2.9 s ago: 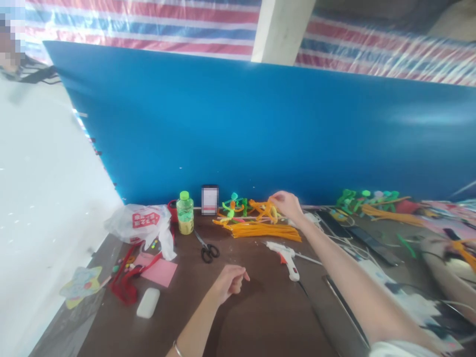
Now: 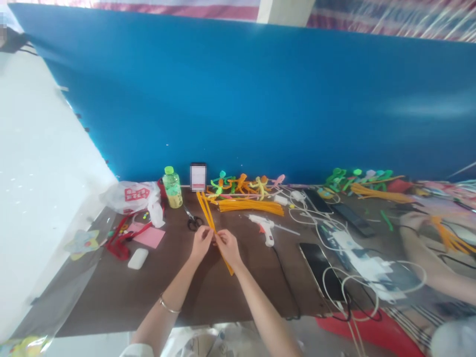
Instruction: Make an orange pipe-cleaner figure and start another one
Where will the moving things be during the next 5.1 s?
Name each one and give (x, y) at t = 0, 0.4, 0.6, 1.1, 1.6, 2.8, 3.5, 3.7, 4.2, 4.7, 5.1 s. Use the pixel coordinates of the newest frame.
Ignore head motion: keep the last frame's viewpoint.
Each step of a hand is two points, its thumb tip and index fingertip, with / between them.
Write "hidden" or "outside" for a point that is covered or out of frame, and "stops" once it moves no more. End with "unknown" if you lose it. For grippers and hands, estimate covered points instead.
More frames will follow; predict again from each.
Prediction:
pair of orange pipe cleaners: (215, 233) (221, 234) (229, 228) (223, 236) (224, 230) (202, 229) stops
single orange pipe cleaner: hidden (213, 218) (214, 212) (244, 195) hidden hidden hidden hidden hidden hidden hidden
left hand: (213, 230)/(212, 232) (218, 230)/(217, 234) (218, 212)/(219, 214) (246, 197)/(245, 198) (208, 226)/(211, 227) (201, 227)/(208, 226) (200, 226)/(206, 222) (200, 226)/(208, 224) (204, 229)/(207, 228) (202, 227)/(206, 226) (201, 226)/(203, 225)
right hand: (216, 234)/(217, 236) (221, 233)/(223, 235) (228, 228)/(228, 231) (222, 229)/(222, 234) (222, 228)/(223, 231) (217, 234)/(209, 230) (210, 235)/(208, 236) (217, 227)/(216, 228) stops

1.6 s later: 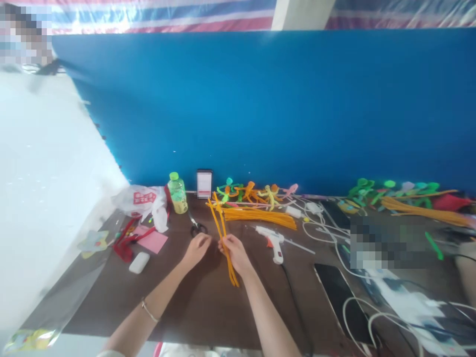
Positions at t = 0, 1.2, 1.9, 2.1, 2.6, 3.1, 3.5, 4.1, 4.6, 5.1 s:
pair of orange pipe cleaners: (225, 241) (202, 238) (201, 237) (201, 237) (202, 235) (202, 237) (200, 236) (200, 235) (203, 240) (204, 243)
left hand: (208, 235)/(211, 236) (200, 236)/(207, 236) (199, 235)/(206, 230) (198, 235)/(208, 234) (203, 238)/(206, 237) (200, 236)/(206, 236) (200, 235)/(202, 234) (200, 234)/(202, 235) (204, 240)/(204, 242) (207, 245)/(208, 242)
right hand: (222, 238)/(223, 242) (217, 244)/(209, 240) (208, 246)/(207, 246) (217, 237)/(216, 238) (218, 239)/(221, 238) (214, 241)/(217, 241) (215, 240)/(217, 238) (237, 230)/(235, 229) (235, 231)/(235, 224) (236, 231)/(234, 223)

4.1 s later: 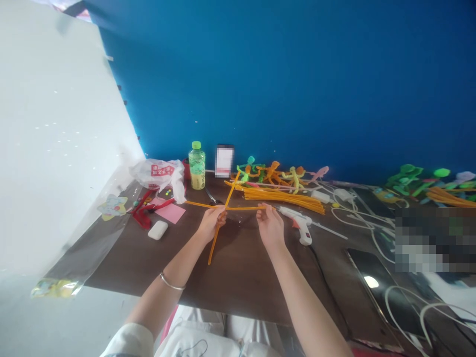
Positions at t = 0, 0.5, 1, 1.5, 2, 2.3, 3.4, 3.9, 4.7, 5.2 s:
pair of orange pipe cleaners: (225, 208) (229, 213) (229, 217) (229, 217) (235, 200) (230, 198) (228, 205) (229, 209) (229, 220) (225, 215)
left hand: (226, 206)/(227, 208) (230, 212)/(229, 216) (231, 219)/(232, 217) (230, 217)/(232, 215) (207, 199)/(211, 200) (191, 192)/(202, 190) (221, 204)/(219, 202) (226, 208)/(223, 206) (208, 195)/(212, 202) (231, 211)/(231, 208)
right hand: (268, 204)/(265, 205) (266, 205)/(265, 199) (267, 204)/(264, 198) (265, 205)/(264, 203) (275, 203)/(277, 206) (267, 205)/(270, 207) (259, 207)/(261, 208) (248, 210)/(249, 205) (244, 211)/(241, 214) (233, 223)/(233, 225)

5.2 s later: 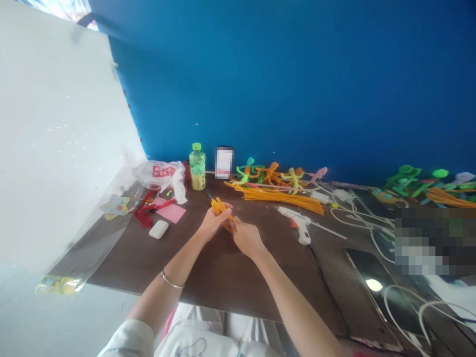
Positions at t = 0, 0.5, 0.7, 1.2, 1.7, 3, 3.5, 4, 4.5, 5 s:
pair of orange pipe cleaners: (225, 214) (217, 213) (216, 211) (217, 212) (215, 215) (216, 216) (226, 202) (227, 202) (224, 205) (230, 203)
left hand: (230, 210)/(230, 208) (204, 195)/(208, 211) (199, 194)/(205, 210) (199, 195)/(204, 211) (195, 194)/(201, 211) (201, 193)/(204, 206) (229, 211)/(228, 208) (232, 213)/(231, 212) (232, 217)/(233, 215) (225, 211)/(225, 207)
right hand: (233, 223)/(232, 224) (228, 221)/(228, 228) (231, 217)/(229, 224) (230, 219)/(230, 218) (229, 219)/(227, 225) (227, 220)/(230, 228) (238, 214)/(238, 216) (236, 215)/(241, 213) (233, 218)/(234, 215) (250, 210)/(249, 209)

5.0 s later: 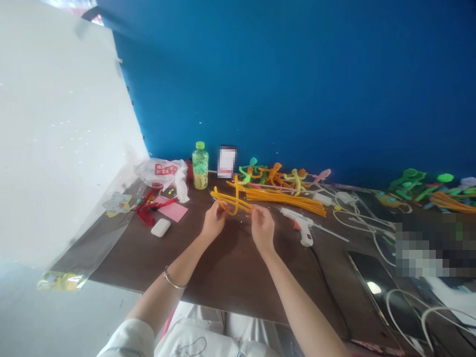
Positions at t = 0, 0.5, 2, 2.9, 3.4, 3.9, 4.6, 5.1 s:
pair of orange pipe cleaners: (233, 203) (236, 206) (232, 213) (237, 215) (234, 218) (236, 220) (230, 222) (227, 222)
left hand: (228, 211)/(228, 207) (215, 201)/(214, 193) (233, 211)/(231, 210) (236, 219)/(240, 218) (235, 217)/(237, 221) (236, 219)/(239, 220) (229, 223)/(223, 226) (227, 225)/(220, 226)
right hand: (254, 210)/(252, 210) (271, 207)/(269, 206) (236, 222)/(232, 218) (240, 222)/(236, 209) (237, 224)/(234, 206) (244, 224)/(235, 211) (237, 226)/(232, 221) (237, 227)/(228, 225)

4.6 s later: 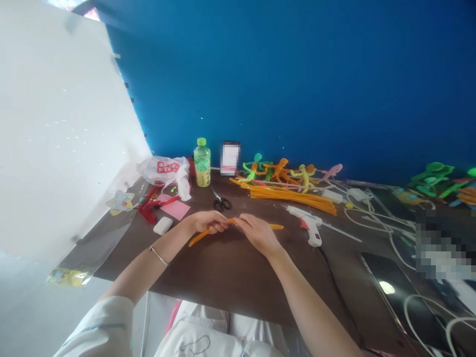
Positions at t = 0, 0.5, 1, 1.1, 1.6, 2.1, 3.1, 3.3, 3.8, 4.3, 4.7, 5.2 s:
pair of orange pipe cleaners: (233, 221) (229, 221) (227, 219) (228, 219) (231, 218) (234, 221) (239, 208) (239, 208) (239, 211) (241, 215) (239, 210) (237, 210)
left hand: (231, 223)/(225, 225) (229, 225)/(221, 225) (224, 219)/(221, 225) (224, 219)/(223, 225) (219, 224)/(223, 221) (220, 219)/(232, 217) (235, 211)/(240, 204) (235, 213)/(239, 204) (237, 218)/(240, 207) (238, 219)/(240, 208) (236, 215)/(234, 211) (234, 212)/(225, 211)
right hand: (240, 225)/(234, 220) (240, 226)/(230, 224) (237, 224)/(231, 223) (239, 223)/(232, 222) (237, 219)/(235, 227) (235, 218)/(238, 223) (244, 213)/(238, 211) (245, 214)/(239, 212) stops

